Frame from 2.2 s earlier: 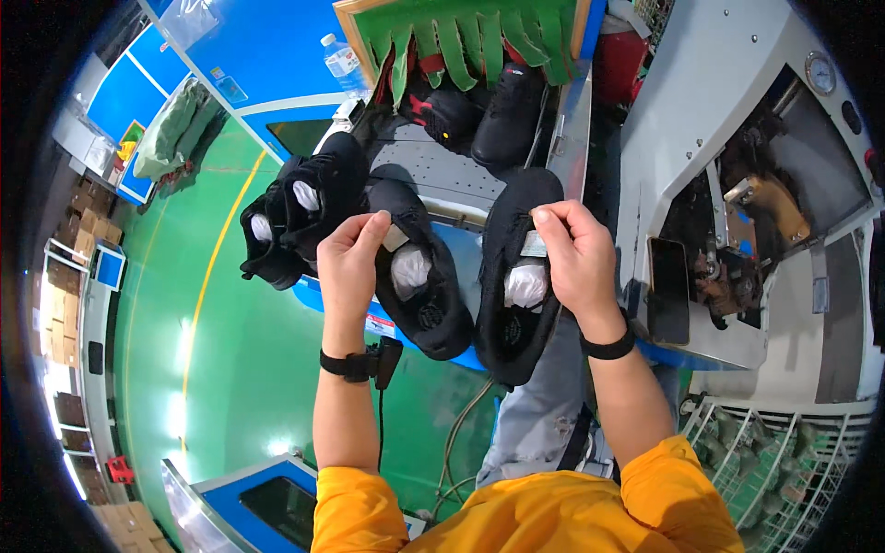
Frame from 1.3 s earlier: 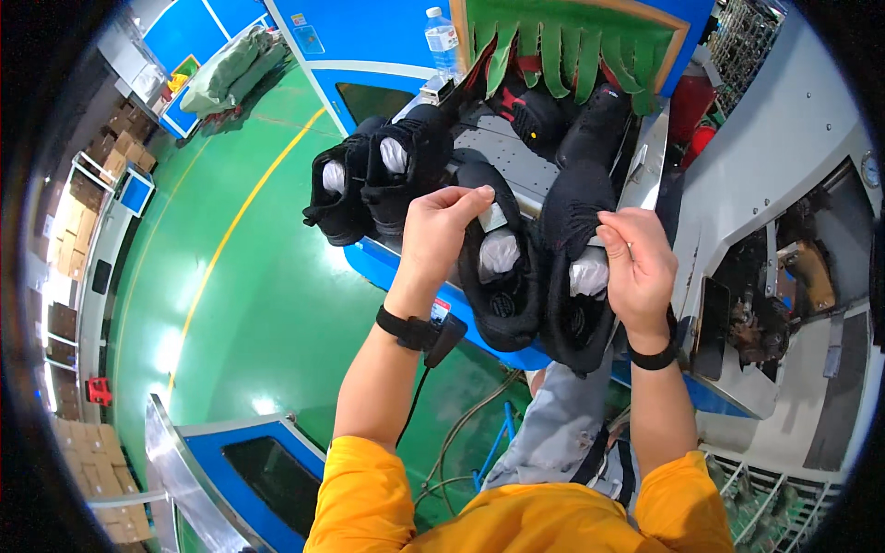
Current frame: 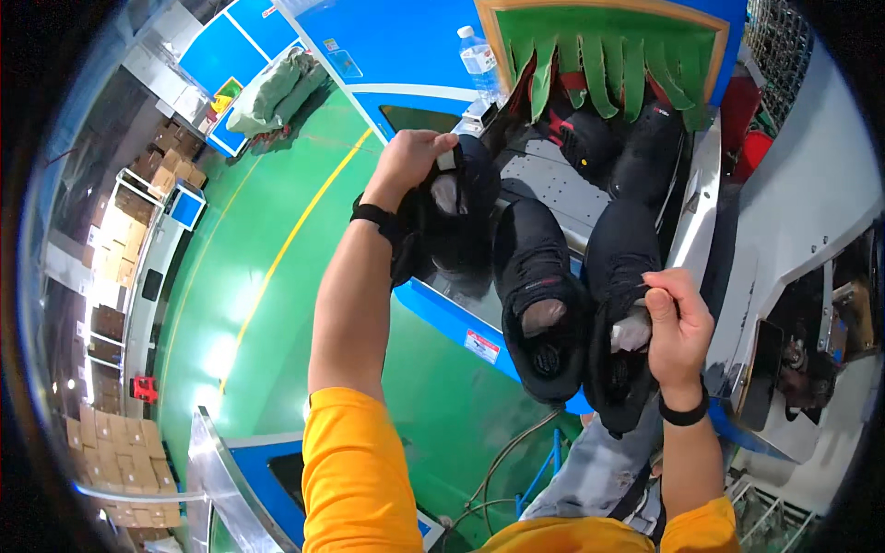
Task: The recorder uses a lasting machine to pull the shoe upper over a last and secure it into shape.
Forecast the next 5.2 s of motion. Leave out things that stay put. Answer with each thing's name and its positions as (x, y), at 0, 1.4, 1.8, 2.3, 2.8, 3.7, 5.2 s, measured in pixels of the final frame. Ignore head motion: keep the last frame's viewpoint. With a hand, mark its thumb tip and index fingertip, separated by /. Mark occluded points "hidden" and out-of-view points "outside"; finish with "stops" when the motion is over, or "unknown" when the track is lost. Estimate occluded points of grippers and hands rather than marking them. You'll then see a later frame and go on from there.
black sneaker with paper stuffing: (539, 297) (539, 297) (539, 297) (539, 297) (539, 297) (539, 297) (492, 236)
black sneaker with paper stuffing: (622, 311) (638, 308) (639, 306) (618, 282) (631, 403) (171, 538) hidden
black sneaker with paper stuffing: (459, 205) (473, 192) (707, 386) (678, 375) (677, 434) (203, 522) hidden
left hand: (456, 138)/(443, 146) (502, 318)/(460, 302) (651, 494)/(647, 470) (641, 459)/(634, 427) (634, 516)/(611, 483) outside (473, 295)/(450, 288)
right hand: (650, 291)/(648, 280) (647, 345)/(661, 306) (709, 369)/(690, 338) (687, 364)/(670, 345) (690, 394)/(679, 384) (608, 421)/(604, 411) (645, 356)/(648, 349)

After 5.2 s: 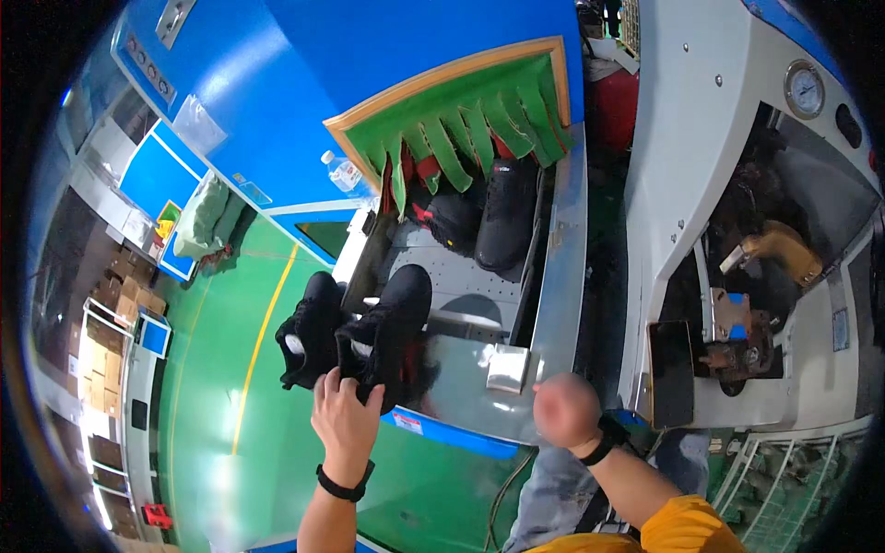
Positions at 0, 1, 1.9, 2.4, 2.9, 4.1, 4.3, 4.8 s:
black sneaker with red sole accent: (506, 214) (508, 207) (626, 512) (624, 521) (629, 509) (636, 506) (634, 509) (650, 531)
green shoe last: hidden (507, 163) (566, 485) hidden hidden hidden hidden hidden
left hand: (373, 388)/(354, 387) (517, 203)/(477, 176) (576, 550)/(580, 484) (617, 473)/(614, 453) (638, 480)/(629, 468) (653, 463)/(648, 468) (652, 463)/(652, 467) (637, 492)/(643, 488)
right hand: (542, 395)/(539, 389) (528, 404)/(530, 389) (676, 531)/(675, 439) (674, 517)/(655, 461) unknown

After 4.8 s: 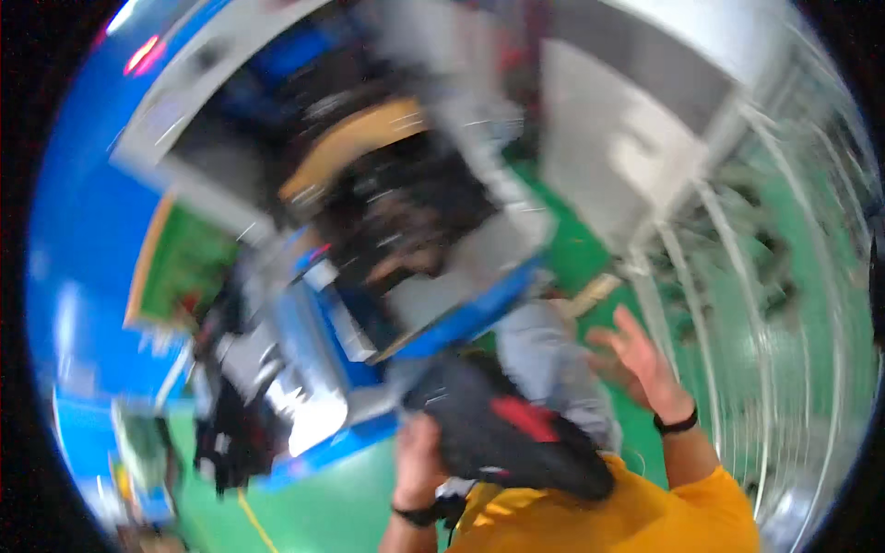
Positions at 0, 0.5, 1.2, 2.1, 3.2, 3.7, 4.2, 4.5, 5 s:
black sneaker with red sole accent: (505, 431) (553, 409) (562, 411) (497, 161) (492, 185) (554, 414) (479, 404) (488, 384) (491, 390)
green shoe last: hidden (468, 445) (477, 426) (331, 214) (306, 221) (379, 268) (416, 276) (709, 316) (794, 364)
left hand: (425, 416)/(442, 405) (426, 466)/(428, 454) (466, 422)/(462, 431) (396, 415)/(419, 411) (457, 404)/(477, 393) (443, 432)/(499, 409) (441, 436)/(460, 433) (450, 410)/(463, 411) (473, 388)/(479, 394)
right hand: (659, 359)/(621, 325) (521, 414)/(489, 396) (560, 422)/(522, 380) (365, 203)/(380, 80) (443, 268)/(392, 111) (550, 507)/(528, 438) (437, 341)/(425, 238) (691, 403)/(727, 332) (794, 363)/(797, 358)

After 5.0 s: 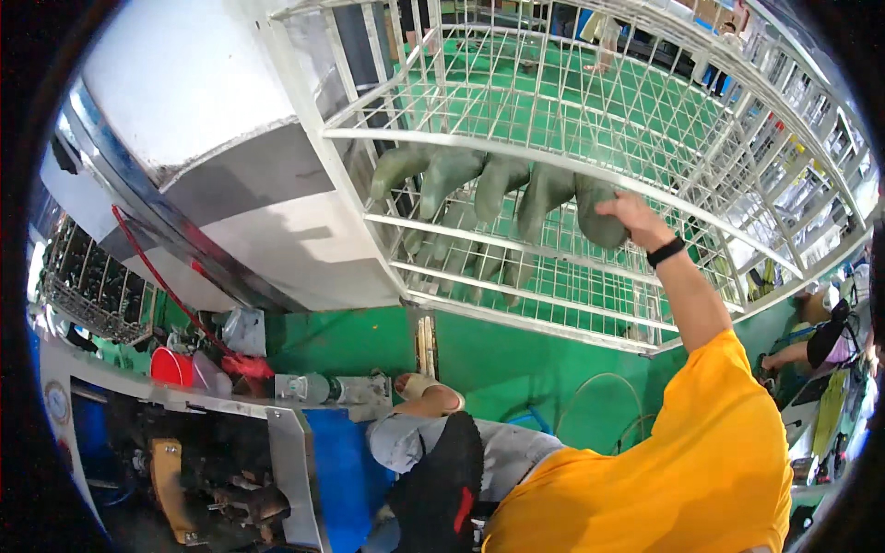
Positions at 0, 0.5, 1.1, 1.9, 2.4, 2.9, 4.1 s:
black sneaker with red sole accent: (440, 491) outside outside outside stops
green shoe last: (600, 210) hidden hidden hidden (580, 205) stops
left hand: (397, 532)/(412, 525) outside outside outside outside outside/(244, 546) outside
right hand: (599, 210)/(599, 199) (540, 217)/(543, 196) (293, 477)/(284, 474) (309, 474)/(326, 467) (287, 515)/(299, 511) (284, 527)/(302, 521) outside

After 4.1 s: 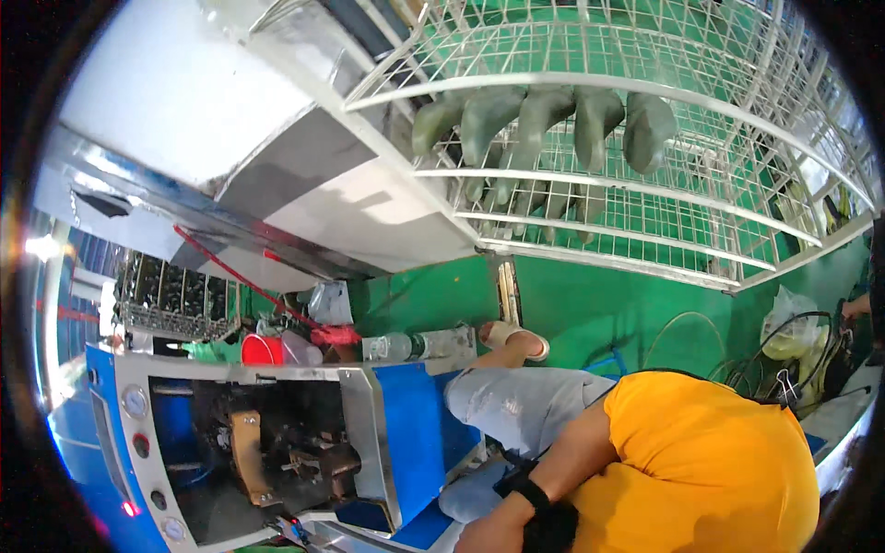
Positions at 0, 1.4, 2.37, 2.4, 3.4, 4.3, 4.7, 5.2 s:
black sneaker with red sole accent: (550, 525) (479, 505) (477, 493) (477, 493) (493, 486) (512, 458) (512, 454) (521, 428)
green shoe last: hidden (477, 520) (467, 504) (468, 507) (480, 502) (479, 471) (481, 471) (478, 444)
left hand: outside (471, 539)/(451, 526) (505, 522)/(481, 525) (499, 520)/(475, 524) (463, 534)/(460, 529) (496, 497)/(500, 488) (490, 506)/(494, 496) (497, 548)/(503, 544)
right hand: outside (492, 475)/(462, 473) (499, 477)/(455, 443) (502, 480)/(454, 442) (510, 465)/(474, 438) (499, 441)/(477, 432) (500, 434)/(483, 421) (501, 422)/(483, 413)

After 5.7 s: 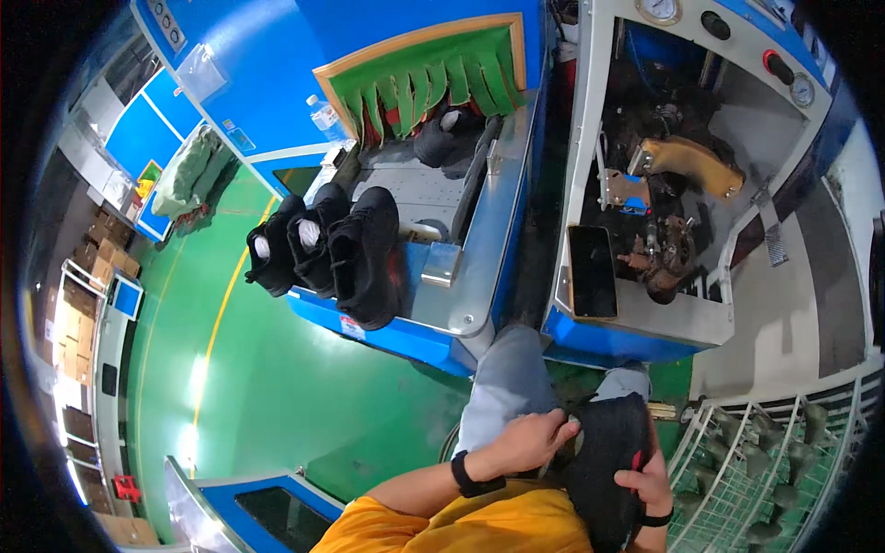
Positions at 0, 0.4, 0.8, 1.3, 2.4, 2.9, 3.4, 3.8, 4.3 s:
black sneaker with red sole accent: (606, 467) (590, 469) (586, 478) (611, 471) (704, 398) (745, 300) (726, 250) (731, 248) (749, 317)
green shoe last: (570, 438) (553, 454) (547, 458) (577, 447) (636, 402) (692, 260) (699, 239) (704, 225) (708, 208)
left hand: (575, 425)/(557, 424) (558, 432)/(568, 408) (533, 443)/(536, 444) (565, 421)/(564, 422) (542, 377)/(541, 395) (568, 382)/(583, 415) (576, 424)/(578, 440) (577, 412)/(575, 428) (603, 416)/(594, 430)
right hand: (616, 473)/(638, 408) (605, 479)/(624, 412) (606, 474)/(597, 445) (633, 466)/(606, 439) (711, 455)/(743, 332) (756, 299)/(781, 222) (705, 209)/(734, 157) (714, 202)/(737, 146) (775, 278)/(815, 231)

